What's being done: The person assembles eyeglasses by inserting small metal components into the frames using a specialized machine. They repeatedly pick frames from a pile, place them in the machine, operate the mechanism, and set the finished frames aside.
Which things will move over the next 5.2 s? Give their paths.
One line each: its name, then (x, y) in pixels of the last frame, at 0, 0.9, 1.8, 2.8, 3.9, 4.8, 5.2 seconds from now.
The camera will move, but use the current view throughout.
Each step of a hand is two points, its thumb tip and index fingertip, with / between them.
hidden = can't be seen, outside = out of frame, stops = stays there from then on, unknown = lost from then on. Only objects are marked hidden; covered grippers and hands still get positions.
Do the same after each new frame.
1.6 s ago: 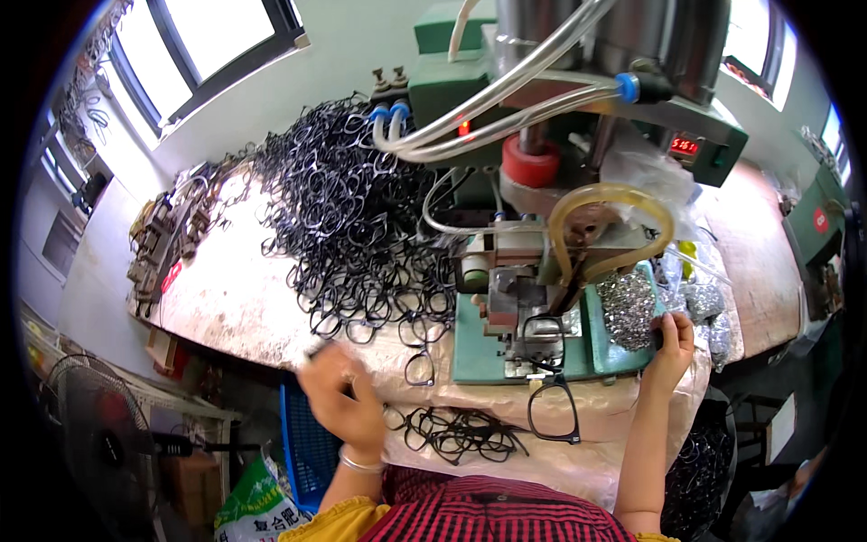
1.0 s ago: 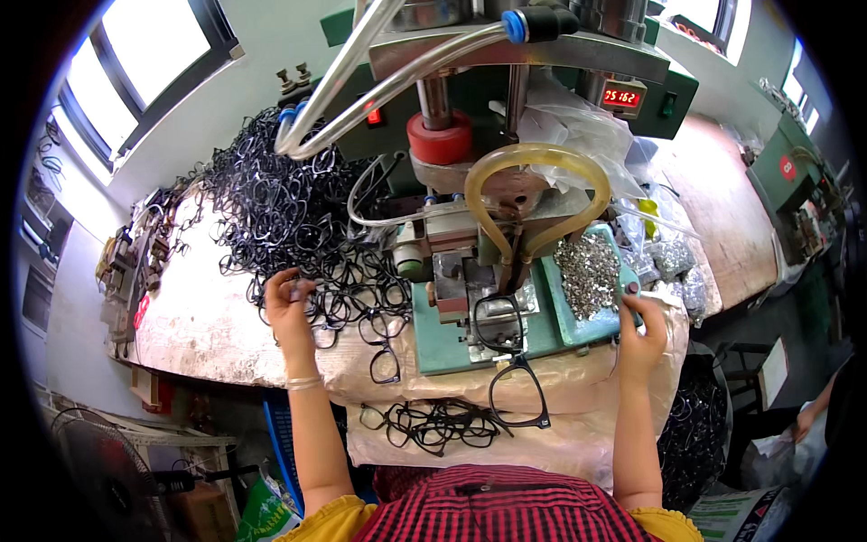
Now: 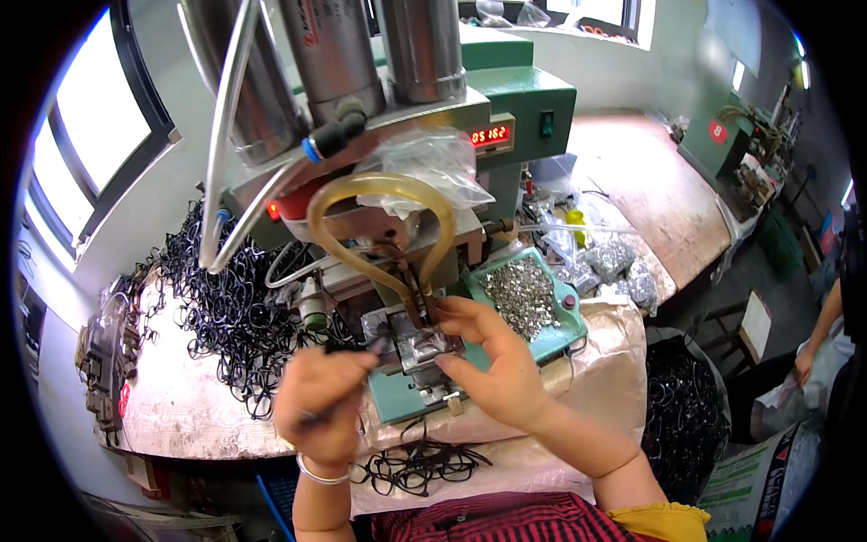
black eyeglass frame: (339, 386) hidden hidden (451, 399) (455, 403) (455, 403) hidden
black eyeglass frame: hidden hidden hidden hidden (290, 393) (278, 361) (442, 401)
left hand: (364, 383)/(362, 376) (302, 345)/(302, 323) (268, 339)/(278, 324) (448, 409)/(455, 399) (280, 404)/(284, 391) (311, 359)/(310, 350) (445, 418)/(454, 399)
right hand: (444, 354)/(449, 307) (493, 289)/(495, 284) (465, 328)/(465, 308) (547, 320)/(550, 298) (572, 336)/(574, 327) (434, 341)/(442, 295) (552, 323)/(558, 300)

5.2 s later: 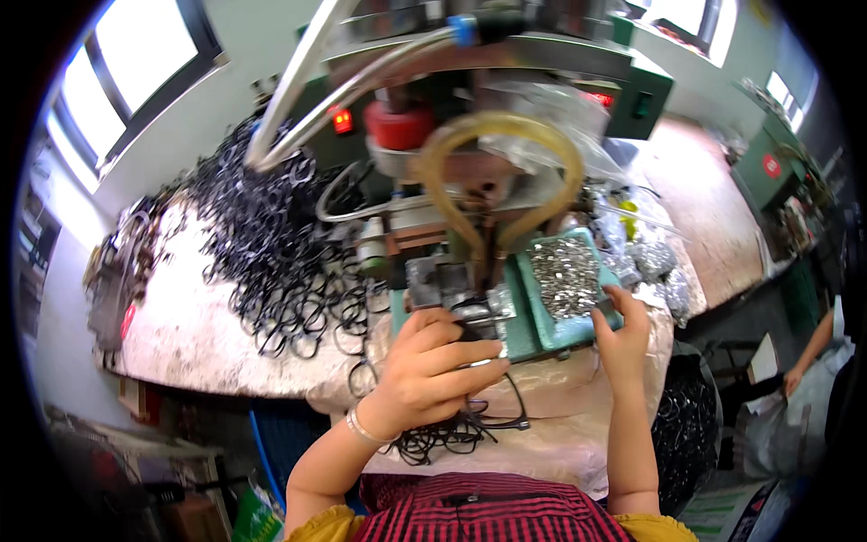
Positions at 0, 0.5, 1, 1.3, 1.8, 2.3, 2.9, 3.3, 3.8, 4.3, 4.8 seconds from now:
black eyeglass frame: (360, 363) (375, 390) hidden hidden hidden hidden hidden hidden hidden hidden hidden
black eyeglass frame: hidden hidden (297, 278) (315, 278) (322, 323) (490, 361) (488, 368) (488, 368) (488, 368) (488, 368) hidden
black eyeglass frame: hidden hidden hidden hidden hidden hidden hidden hidden (319, 265) (337, 285) (486, 362)
left hand: (484, 385)/(500, 366) (349, 356)/(365, 333) (296, 275)/(300, 274) (331, 287)/(335, 282) (330, 309)/(331, 290) (477, 380)/(503, 363) outside (340, 255)/(330, 267) (320, 285)/(325, 291) (338, 296)/(343, 275) (471, 387)/(500, 367)
right hand: (596, 310)/(607, 288) (577, 287)/(575, 280) (585, 290)/(586, 284) (585, 324)/(586, 312) (494, 290)/(513, 249) (569, 297)/(574, 284) (570, 280)/(572, 273) (559, 271)/(560, 264) (522, 293)/(526, 276) (489, 294)/(512, 246) (572, 293)/(576, 284)

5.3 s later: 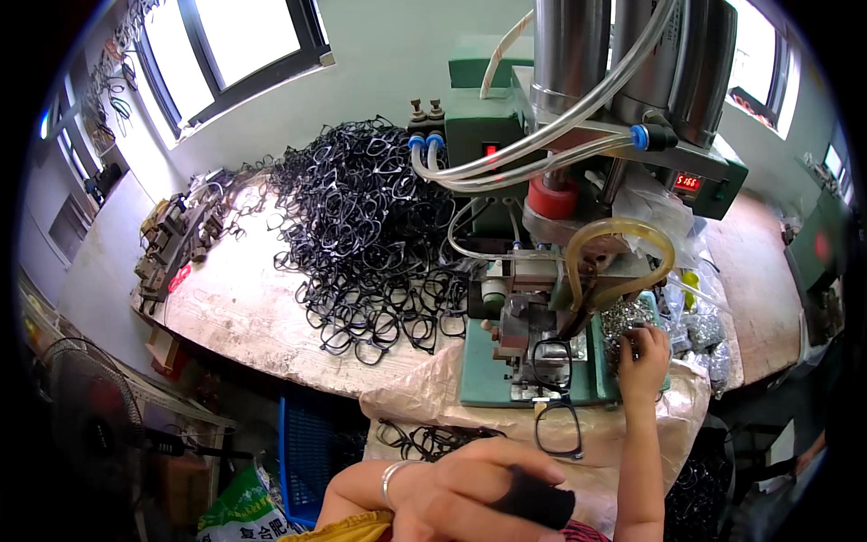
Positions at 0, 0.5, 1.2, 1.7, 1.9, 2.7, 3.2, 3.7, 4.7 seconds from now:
black eyeglass frame: hidden hidden (389, 333) (545, 392) (504, 367) (466, 293) (451, 351) (489, 336) (558, 396)
left hand: outside (442, 328)/(429, 329) (369, 312)/(377, 325) (570, 428)/(549, 424) (543, 383)/(506, 386) (512, 305)/(508, 312) (427, 331)/(415, 348) (541, 332)/(521, 346) (520, 489)/(524, 476)
right hand: (627, 341)/(632, 337) (636, 343)/(638, 338) (574, 332)/(589, 312) (572, 333)/(590, 301) (615, 331)/(620, 319) (641, 332)/(641, 330) (569, 328)/(580, 308) (572, 341)/(588, 301) (636, 345)/(638, 345)

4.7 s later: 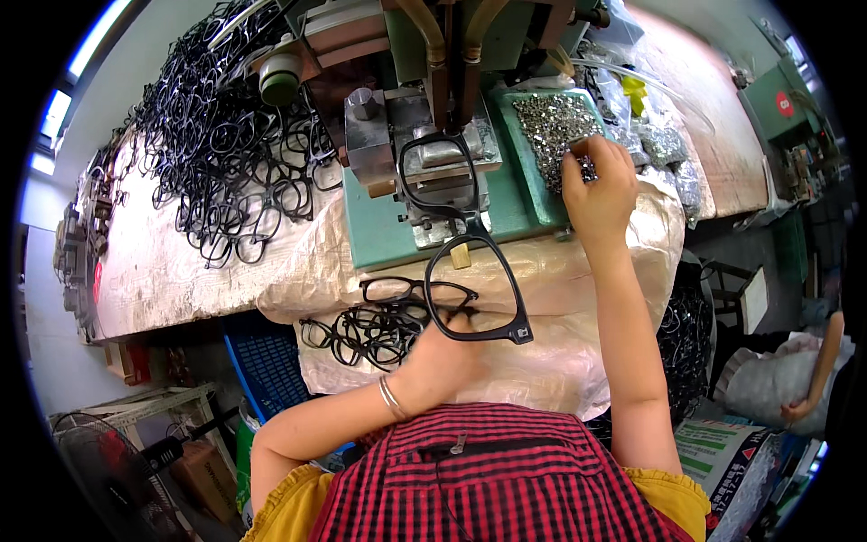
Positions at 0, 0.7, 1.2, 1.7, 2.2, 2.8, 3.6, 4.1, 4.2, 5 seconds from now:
black eyeglass frame: hidden hidden (237, 227) (324, 270) (448, 206) (458, 239) (458, 239) (458, 239) (458, 239) hidden
black eyeglass frame: hidden hidden hidden hidden hidden hidden (283, 198) (252, 171) (222, 94) (457, 237)
small bunch of black eyeglass frames: (379, 336) (358, 349) stops
left hand: (476, 364)/(476, 347) (247, 223)/(245, 220) (238, 219)/(238, 215) (360, 282)/(333, 285) (511, 316)/(484, 305) unknown
right hand: (575, 156)/(578, 156) (603, 190)/(605, 178) (470, 133)/(489, 92) (493, 182)/(507, 122) (571, 152)/(574, 149) (563, 135)/(562, 124) (570, 186)/(572, 173) (462, 136)/(487, 86) (450, 138)/(475, 82) (578, 153)/(577, 143)

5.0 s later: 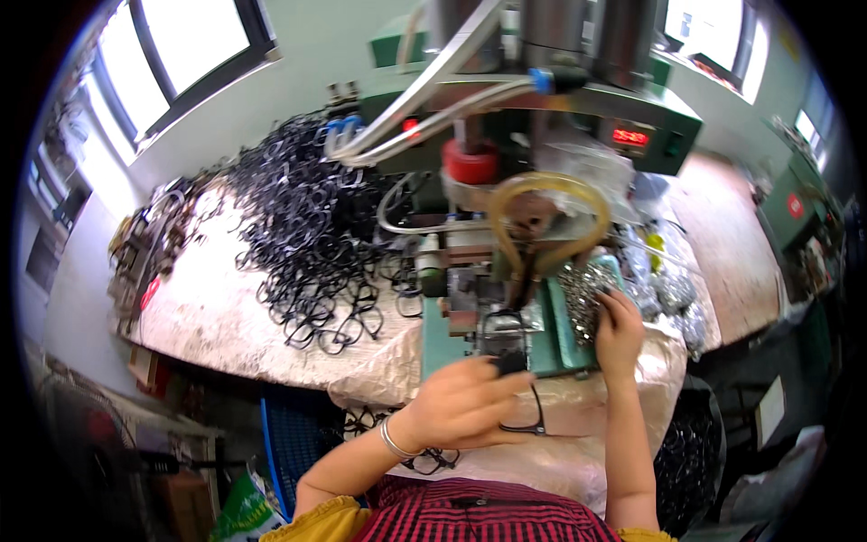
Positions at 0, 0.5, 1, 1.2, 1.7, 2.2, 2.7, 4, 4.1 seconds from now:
black eyeglass frame: hidden hidden (362, 331) (370, 310) (405, 259) (513, 368) stops
black eyeglass frame: hidden hidden hidden hidden hidden hidden hidden (355, 335) (377, 357)
left hand: (509, 407)/(501, 385) (332, 230)/(314, 223) (368, 306)/(366, 317) (367, 292)/(369, 287) (396, 278)/(399, 260) (501, 391)/(521, 375) (358, 385)/(351, 372) (352, 339)/(359, 353) (379, 357)/(385, 372)
right hand: (603, 308)/(604, 299) (585, 303)/(586, 297) (616, 329)/(616, 320) (561, 310)/(566, 288) (512, 306)/(536, 265) (594, 317)/(600, 308) (605, 312)/(608, 309) (591, 307)/(595, 302) (587, 307)/(592, 301)

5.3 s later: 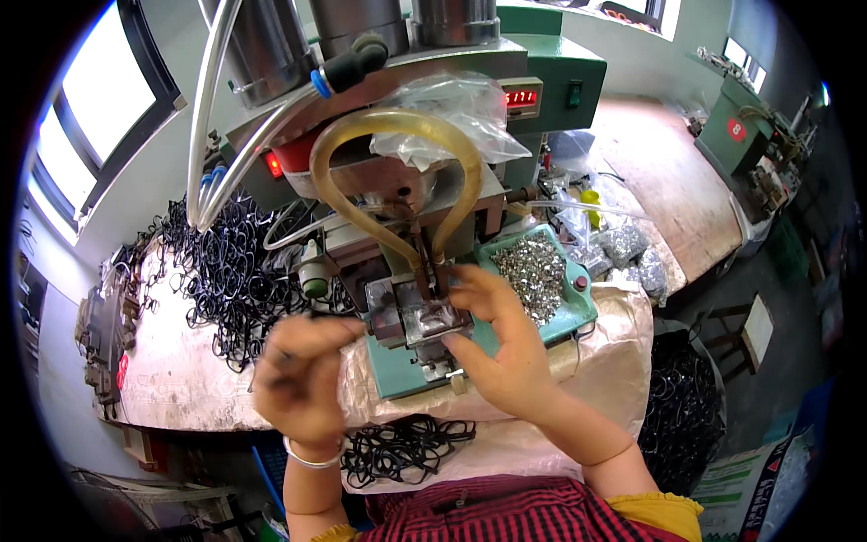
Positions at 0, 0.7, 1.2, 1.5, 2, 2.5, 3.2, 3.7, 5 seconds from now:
black eyeglass frame: (309, 355) (448, 383) (451, 380) (451, 380) (451, 380) (451, 380) hidden hidden hidden
black eyeglass frame: hidden (259, 391) (280, 382) (255, 369) (257, 355) (334, 356) (467, 371) (467, 371) hidden
black eyeglass frame: hidden hidden hidden hidden hidden hidden (254, 373) (260, 355) (448, 381)
left hand: (333, 345)/(336, 338) (437, 415)/(432, 396) (286, 387)/(287, 374) (240, 359)/(249, 361) (252, 340)/(254, 339) (336, 347)/(351, 346) (431, 430)/(414, 412) (285, 363)/(262, 353) (441, 405)/(461, 389)
right hand: (448, 333)/(461, 279) (527, 258)/(526, 254) (535, 262)/(535, 251) (602, 311)/(604, 305) (458, 297)/(462, 276) (454, 321)/(457, 276) (525, 281)/(527, 275) (524, 265)/(525, 256) (481, 312)/(480, 270)

